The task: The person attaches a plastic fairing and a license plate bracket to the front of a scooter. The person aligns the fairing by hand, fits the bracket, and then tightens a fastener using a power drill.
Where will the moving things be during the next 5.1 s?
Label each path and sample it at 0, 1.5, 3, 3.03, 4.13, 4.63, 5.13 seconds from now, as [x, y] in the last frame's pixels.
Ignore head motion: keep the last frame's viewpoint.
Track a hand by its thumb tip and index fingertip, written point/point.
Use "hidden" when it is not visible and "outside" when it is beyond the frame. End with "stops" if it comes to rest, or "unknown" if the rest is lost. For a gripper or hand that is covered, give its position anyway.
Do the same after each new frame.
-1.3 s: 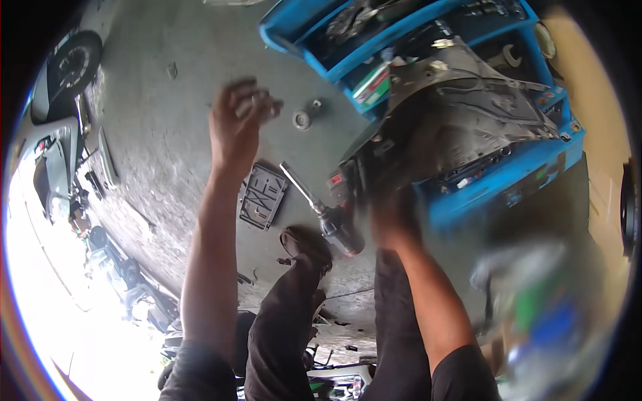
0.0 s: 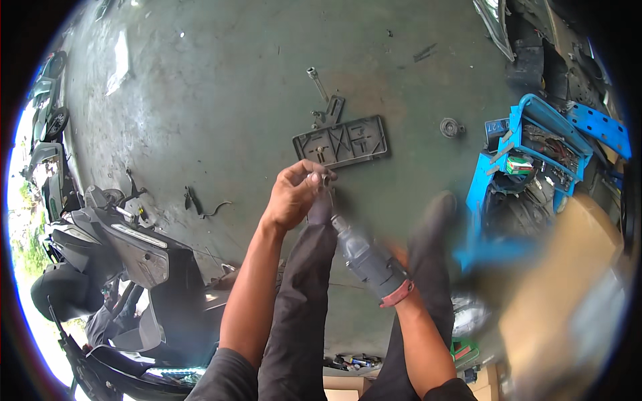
cordless impact drill with extension bar: [369, 263] [434, 196] [425, 223] [422, 224] [365, 213] [382, 224] [367, 242]
small chrome socket: [327, 179] hidden [291, 237] [289, 246] hidden hidden hidden
left hand: [321, 172]/[325, 171] [321, 170]/[319, 192] [297, 243]/[268, 238] [297, 258]/[270, 254] [95, 216]/[114, 224] [104, 254]/[126, 284] [124, 222]/[133, 264]
right hand: [359, 259]/[360, 242] [417, 224]/[407, 198] [427, 254]/[397, 234] [427, 257]/[396, 238] [379, 269]/[321, 262] [394, 278]/[333, 273] [362, 294]/[321, 277]

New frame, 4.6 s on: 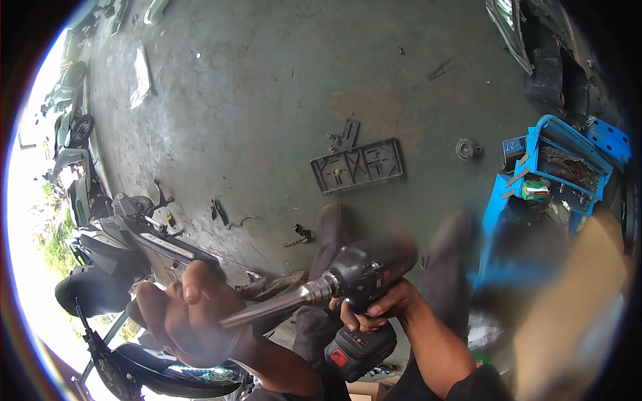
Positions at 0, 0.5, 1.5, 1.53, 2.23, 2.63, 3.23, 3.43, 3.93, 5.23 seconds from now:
cordless impact drill with extension bar: [367, 273] [357, 283] [336, 329] [335, 329] [325, 327] [323, 332] [474, 241] [477, 236] [467, 224] [461, 266]
black license plate bracket: [357, 165] [357, 165] [357, 165] [357, 165] [357, 165] [357, 165] [357, 165] [357, 165] [363, 163] [353, 201]
small chrome socket: hidden hidden [212, 232] [211, 234] hidden hidden [369, 128] [374, 117] [359, 110] [355, 130]
left hand: [143, 295]/[162, 316] [156, 265]/[165, 297] [195, 199]/[209, 212] [192, 201]/[207, 215] [191, 202]/[196, 233] [194, 203]/[209, 226] [329, 140]/[321, 132] [331, 141]/[326, 136] [336, 143]/[335, 139] [325, 173]/[318, 166]
right hand: [381, 314]/[330, 304] [354, 323]/[322, 305] [335, 318]/[324, 289] [334, 318]/[321, 290] [324, 318]/[313, 289] [322, 320]/[313, 288] [441, 263]/[437, 228] [446, 255]/[443, 223] [436, 248]/[434, 218] [430, 284]/[423, 266]

